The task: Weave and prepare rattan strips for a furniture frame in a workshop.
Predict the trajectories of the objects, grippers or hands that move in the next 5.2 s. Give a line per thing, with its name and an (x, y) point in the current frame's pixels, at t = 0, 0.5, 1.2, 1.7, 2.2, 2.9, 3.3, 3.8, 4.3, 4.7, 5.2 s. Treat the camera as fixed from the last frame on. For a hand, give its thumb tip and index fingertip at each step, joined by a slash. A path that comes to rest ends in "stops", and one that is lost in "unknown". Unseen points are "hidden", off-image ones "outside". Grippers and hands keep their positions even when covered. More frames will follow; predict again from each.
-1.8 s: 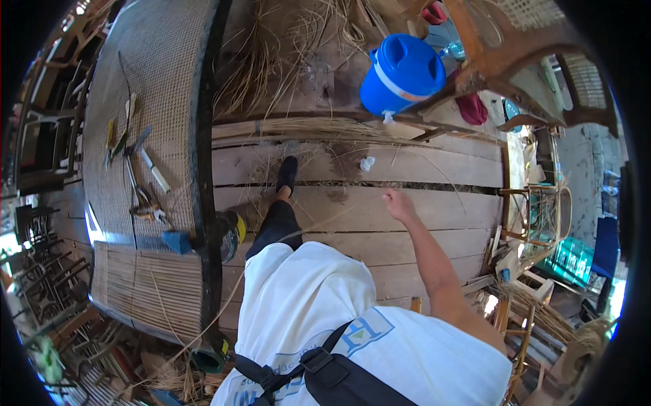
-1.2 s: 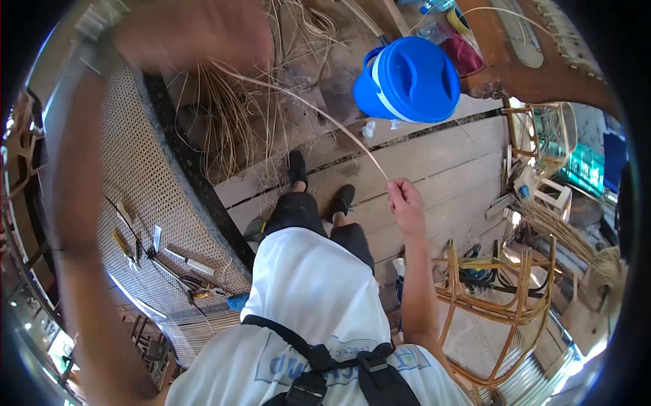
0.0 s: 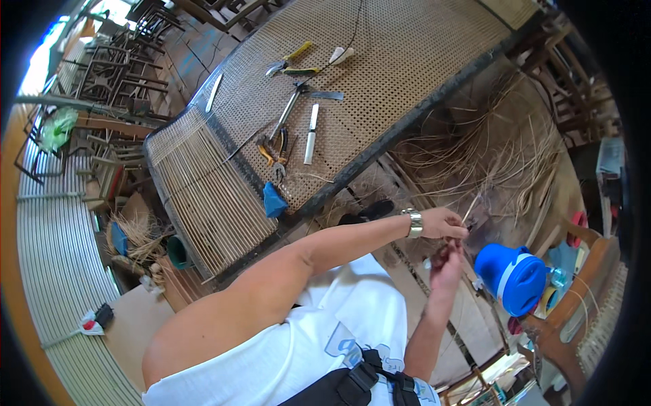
long thin rattan strip: (469, 212) (447, 203) (476, 219) (452, 252) (453, 265) (457, 297) (461, 293) (487, 242) (457, 235) (500, 201) (481, 212)
small metal knife: (325, 95) (325, 94) (405, 149) (473, 214) (471, 227) (481, 235) (488, 239) (459, 262) (476, 229) (488, 209) (496, 191)
left hand: (464, 230)/(457, 235) (326, 98)/(326, 88) (389, 109)/(386, 118) (467, 225)/(465, 225) (467, 229)/(466, 231) (476, 234)/(474, 236) (481, 238)/(477, 240) (445, 253)/(446, 244) (466, 232)/(464, 230) (553, 135)/(554, 137) (494, 191)/(482, 191)
right hand: (457, 241)/(454, 239) (447, 245)/(443, 246) (451, 261)/(450, 258) (437, 283)/(433, 279) (434, 307)/(430, 302) (422, 373)/(419, 371) (424, 369)/(421, 367) (458, 305)/(484, 302) (440, 256)/(436, 253) (447, 250)/(444, 251) (475, 225)/(472, 228)

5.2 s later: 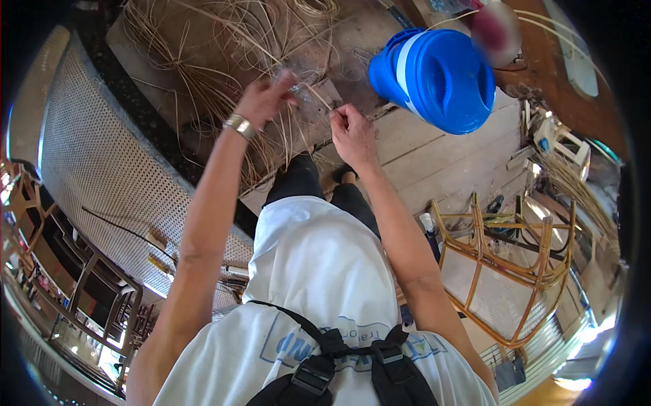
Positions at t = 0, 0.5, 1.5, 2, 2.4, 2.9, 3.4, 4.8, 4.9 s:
long thin rattan strip: (317, 96) (329, 96) (323, 89) (318, 87) (317, 83) (319, 85) (324, 91) (347, 134) (344, 128)
small metal knife: (285, 81) (296, 68) (301, 76) (313, 104) (266, 97) (297, 103) (325, 110) (321, 100) (321, 100)
left hand: (288, 72)/(289, 83) (312, 77)/(314, 76) (313, 77)/(311, 80) (305, 104)/(306, 105) (273, 99)/(267, 92) (259, 135)/(262, 126) (317, 112)/(313, 113) (317, 105)/(309, 103) (317, 105)/(309, 103)
right hand: (334, 114)/(338, 117) (348, 126)/(351, 124) (344, 129)/(346, 126) (344, 125)/(348, 132) (345, 123)/(349, 132) (342, 123)/(349, 129) (343, 124)/(348, 130) (366, 160)/(373, 157) (357, 144)/(368, 137)

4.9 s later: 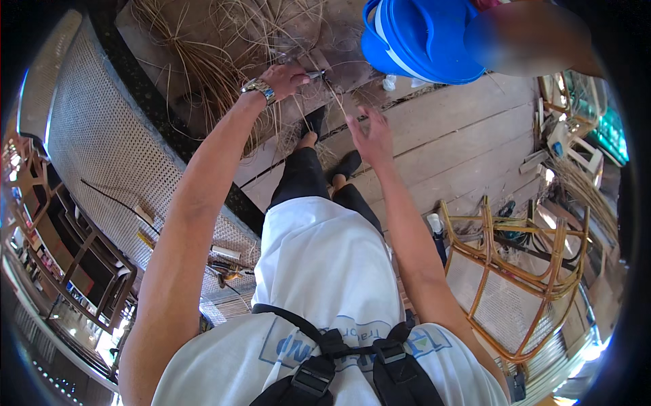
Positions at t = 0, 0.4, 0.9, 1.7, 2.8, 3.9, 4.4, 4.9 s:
long thin rattan strip: (338, 104) (333, 89) (337, 95) (351, 118) (335, 92) (379, 131) (324, 135) (347, 153)
small metal knife: (313, 75) (313, 74) (314, 74) (316, 74) (314, 74) (315, 98) (271, 124) (270, 135)
left hand: (308, 78)/(302, 79) (308, 77)/(303, 78) (309, 76)/(305, 78) (310, 77)/(307, 79) (309, 76)/(306, 77) (326, 106)/(319, 110) (274, 134)/(274, 129) (281, 153)/(248, 116)
right hand: (350, 118)/(364, 113) (343, 103)/(351, 112) (352, 116)/(367, 103) (382, 161)/(393, 148) (345, 113)/(350, 105) (384, 149)/(380, 153) (403, 220)/(402, 223) (408, 188)/(407, 185)

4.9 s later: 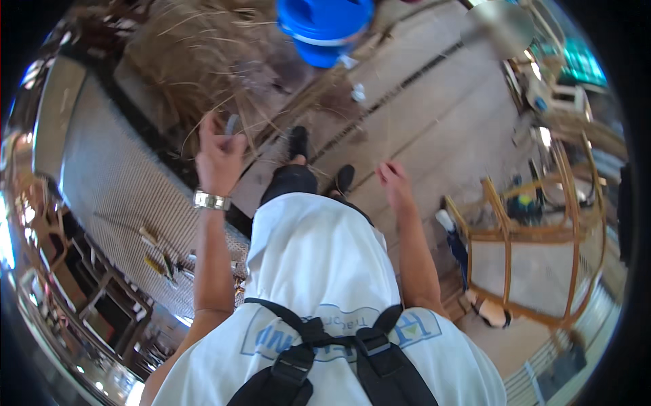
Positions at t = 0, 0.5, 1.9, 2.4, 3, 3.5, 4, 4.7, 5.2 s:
long thin rattan strip: (305, 137) (368, 173) (247, 64) (265, 74) (262, 70) (272, 87) (275, 84) (270, 79) (276, 85)
small metal knife: (231, 127) (289, 148) hidden (281, 89) (260, 79) (244, 71) (244, 63) (257, 99) (276, 93)
left hand: (242, 140)/(212, 116) (293, 174)/(292, 177) (206, 48)/(207, 60) (273, 90)/(282, 81) (278, 142)/(273, 140) (258, 71)/(262, 74) (257, 62)/(254, 70) (254, 103)/(256, 105) (268, 96)/(269, 98)
right hand: (384, 165)/(383, 164) (489, 179)/(490, 178) (284, 90)/(289, 94) (290, 84)/(295, 85) (289, 86)/(293, 87) (284, 100)/(287, 102) (295, 100)/(299, 99) (295, 105)/(297, 103) (296, 103)/(303, 110)

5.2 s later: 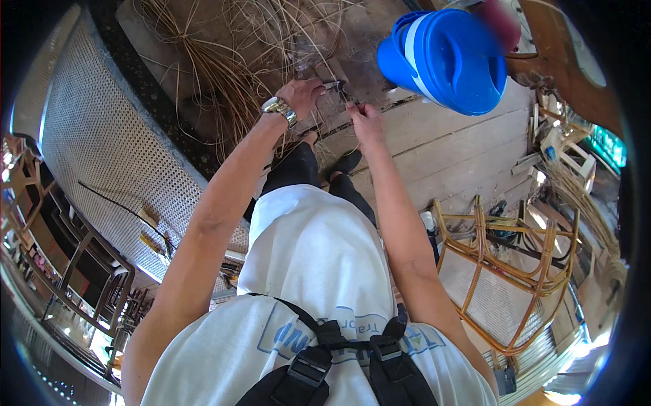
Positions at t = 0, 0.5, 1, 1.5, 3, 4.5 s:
long thin rattan strip: (331, 75) (362, 135) (340, 94) (376, 165) (79, 240) (89, 132)
small metal knife: (330, 86) (328, 83) (329, 83) (327, 80) (96, 295) (198, 163)
left hand: (320, 89)/(318, 88) (322, 86)/(317, 85) (322, 85)/(317, 84) (323, 84)/(317, 84) (98, 289)/(97, 281) (195, 163)/(199, 159)
right hand: (348, 106)/(352, 114) (383, 194)/(387, 199) (344, 108)/(350, 114) (415, 273)/(418, 277) (329, 167)/(325, 164) (358, 150)/(356, 144)

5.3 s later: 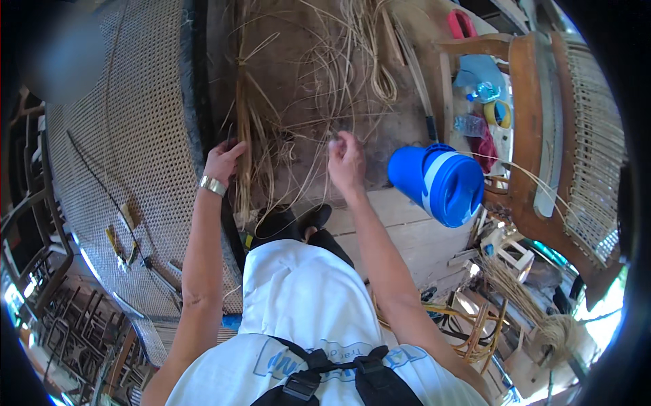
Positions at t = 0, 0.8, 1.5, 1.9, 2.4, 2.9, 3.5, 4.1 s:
small metal knife: (230, 140) (337, 114) (344, 135) (336, 114) (335, 99) hidden hidden hidden
long thin rattan strip: (332, 127) (347, 135) (359, 170) (352, 165) (345, 157) (346, 138) stops
left hand: (245, 143)/(243, 143) (350, 124)/(348, 123) (359, 150)/(358, 146) (349, 121)/(348, 120) (343, 106)/(336, 100) (344, 71)/(345, 66) (328, 56)/(327, 46) (333, 30)/(324, 24)
right hand: (331, 145)/(336, 140) (347, 143)/(347, 147) (361, 196)/(361, 198) (354, 203)/(354, 206) (355, 202)/(356, 200) (353, 192)/(355, 190) (355, 193)/(357, 193) (356, 196)/(357, 197)

